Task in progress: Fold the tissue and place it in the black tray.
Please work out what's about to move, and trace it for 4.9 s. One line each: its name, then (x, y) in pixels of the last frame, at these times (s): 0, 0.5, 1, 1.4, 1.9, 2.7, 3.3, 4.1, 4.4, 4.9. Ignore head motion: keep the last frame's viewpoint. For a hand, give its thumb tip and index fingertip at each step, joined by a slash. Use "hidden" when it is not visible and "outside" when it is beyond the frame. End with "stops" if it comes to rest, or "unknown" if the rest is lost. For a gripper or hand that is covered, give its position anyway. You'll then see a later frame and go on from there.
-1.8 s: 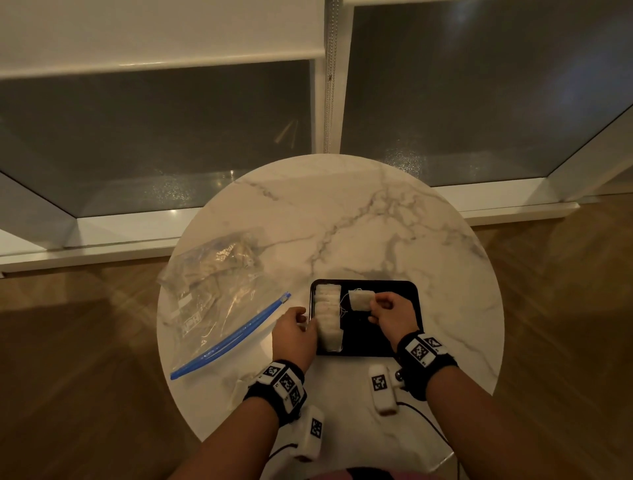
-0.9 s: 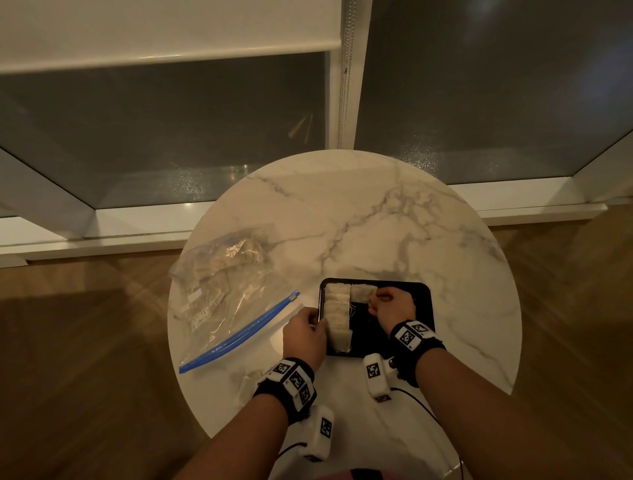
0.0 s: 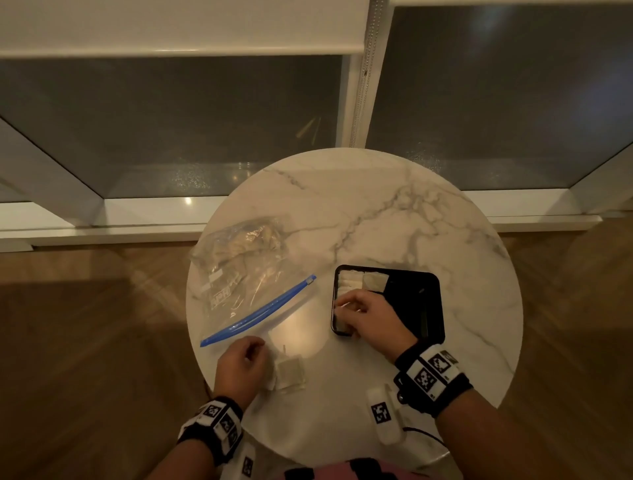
white tissue: (289, 372) (284, 368) (287, 370) (283, 349) (297, 323) (379, 299) (374, 291) stops
left hand: (266, 348)/(267, 343) (265, 370)/(256, 356) (247, 358)/(244, 355) (256, 352)/(258, 354) (286, 324)/(292, 322) (366, 299)/(367, 296) (333, 302)/(335, 289) (334, 302)/(334, 290) (333, 302)/(330, 291) (323, 308)/(319, 296)
right hand: (338, 310)/(336, 306) (286, 379)/(286, 353) (291, 369)/(294, 359) (286, 353)/(290, 331) (307, 318)/(306, 318) (387, 304)/(386, 301) (380, 293)/(381, 291) (385, 289)/(385, 286) (388, 291)/(390, 287) (387, 292)/(390, 287)

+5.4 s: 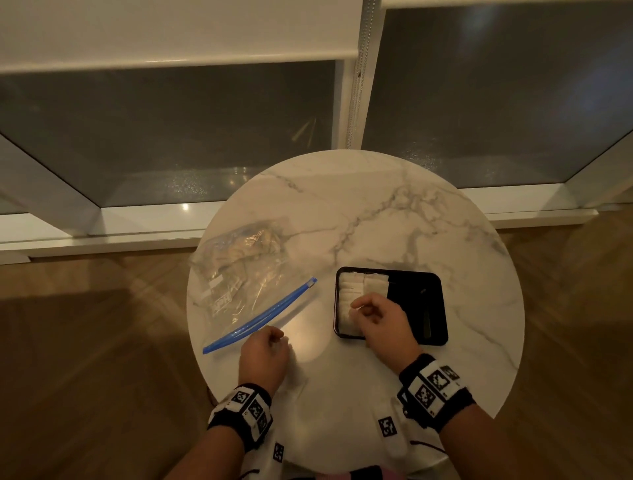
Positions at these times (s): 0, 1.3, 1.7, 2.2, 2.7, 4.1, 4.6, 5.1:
white tissue: hidden (290, 380) (292, 372) (288, 352) (322, 320) (384, 321) (385, 307) (388, 299)
white tissue: hidden (263, 361) (243, 363) (257, 356) (308, 341) hidden hidden hidden
left hand: (284, 337)/(284, 333) (252, 370)/(256, 367) (244, 358)/(244, 361) (244, 362)/(242, 343) (301, 321)/(317, 331) (369, 302)/(385, 319) (371, 302)/(379, 301) (378, 312)/(379, 318)
right hand: (353, 313)/(353, 309) (293, 380)/(306, 365) (294, 373)/(303, 373) (297, 348)/(292, 346) (330, 324)/(331, 321) (392, 316)/(396, 322) (393, 313)/(388, 310) (399, 301)/(397, 296)

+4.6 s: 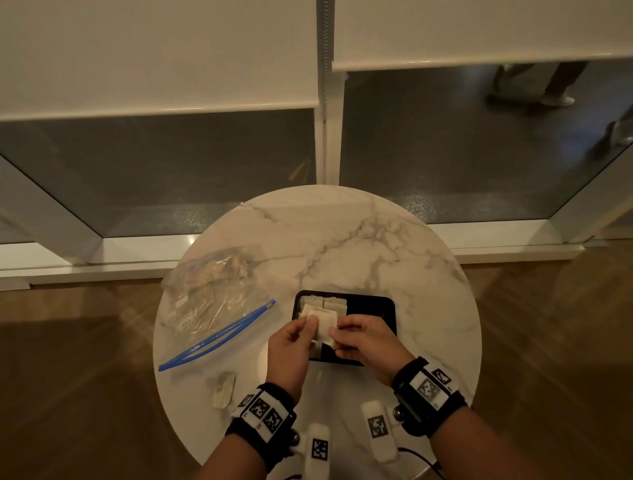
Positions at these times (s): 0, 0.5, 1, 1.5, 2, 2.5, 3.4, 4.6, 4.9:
white tissue: (323, 325) (329, 317) (344, 315) (334, 321) (333, 321) (332, 318) (333, 314) (333, 314) hidden
white tissue: hidden hidden (273, 333) (278, 340) (277, 341) (275, 333) (316, 335) (339, 326) (334, 323)
left hand: (313, 320)/(321, 319) (319, 330)/(321, 336) (287, 338)/(276, 328) (294, 348)/(280, 337) (296, 349)/(282, 337) (279, 340)/(280, 331) (298, 334)/(302, 328) (297, 334)/(299, 327) (299, 346)/(283, 329)
right hand: (330, 330)/(328, 327) (339, 320)/(338, 315) (356, 312)/(354, 313) (340, 316)/(341, 314) (342, 317)/(345, 315) (347, 309)/(346, 306) (324, 340)/(323, 344) (346, 316)/(346, 320) (341, 317)/(339, 319)

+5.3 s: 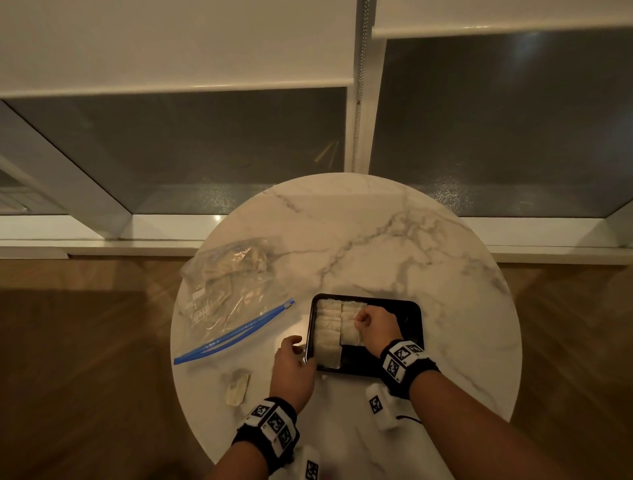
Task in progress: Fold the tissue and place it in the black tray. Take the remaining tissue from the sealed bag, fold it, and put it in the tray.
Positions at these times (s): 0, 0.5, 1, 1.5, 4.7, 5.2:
left hand: (314, 357)/(301, 337) (312, 359)/(301, 339) (284, 375)/(288, 367) (221, 374)/(230, 362) unknown
right hand: (359, 322)/(358, 325) (360, 320)/(361, 318) (344, 337)/(341, 337) (248, 361)/(245, 352) unknown

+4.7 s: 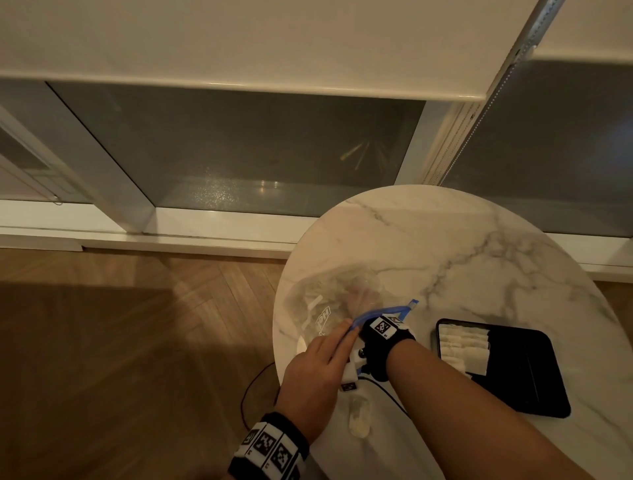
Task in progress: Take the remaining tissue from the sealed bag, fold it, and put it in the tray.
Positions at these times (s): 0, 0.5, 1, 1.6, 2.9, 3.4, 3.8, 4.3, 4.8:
clear zip bag with blue seal: hidden hidden (330, 296) (337, 307) stops
white tissue: hidden hidden hidden (433, 389) (478, 415) (456, 419) (459, 424) (504, 426) (495, 411)
white tissue: hidden hidden hidden hidden (439, 428) (424, 421) (441, 421) stops
white tissue: hidden hidden hidden hidden hidden hidden (393, 419) (408, 418) (423, 417)

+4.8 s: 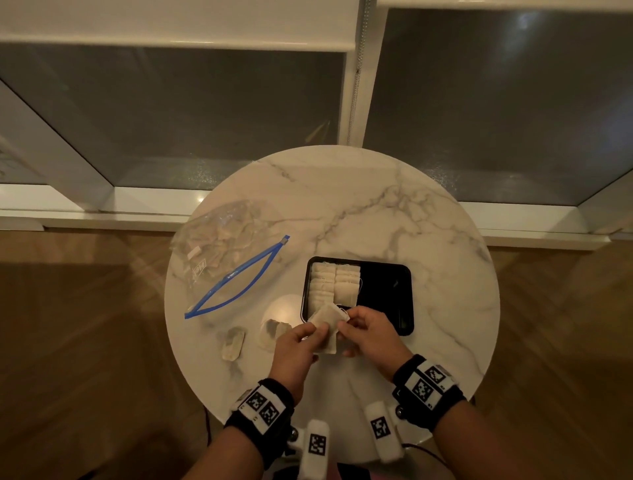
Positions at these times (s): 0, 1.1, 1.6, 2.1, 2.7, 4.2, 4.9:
white tissue: (328, 324) (346, 302) (345, 299) hidden hidden hidden hidden
white tissue: (280, 331) hidden (306, 300) (338, 303) (341, 319) (346, 312) (345, 313)
left hand: (326, 325)/(331, 330) (305, 312)/(299, 307) (300, 299)/(296, 283) (330, 301)/(330, 311) (335, 309)/(336, 303) (280, 347)/(279, 335) (264, 353)/(267, 332)
right hand: (338, 324)/(337, 322) (355, 302)/(355, 299) (349, 288)/(347, 291) (348, 298)/(347, 295) (346, 316)/(345, 312) (356, 302)/(360, 298) (273, 341)/(273, 327)

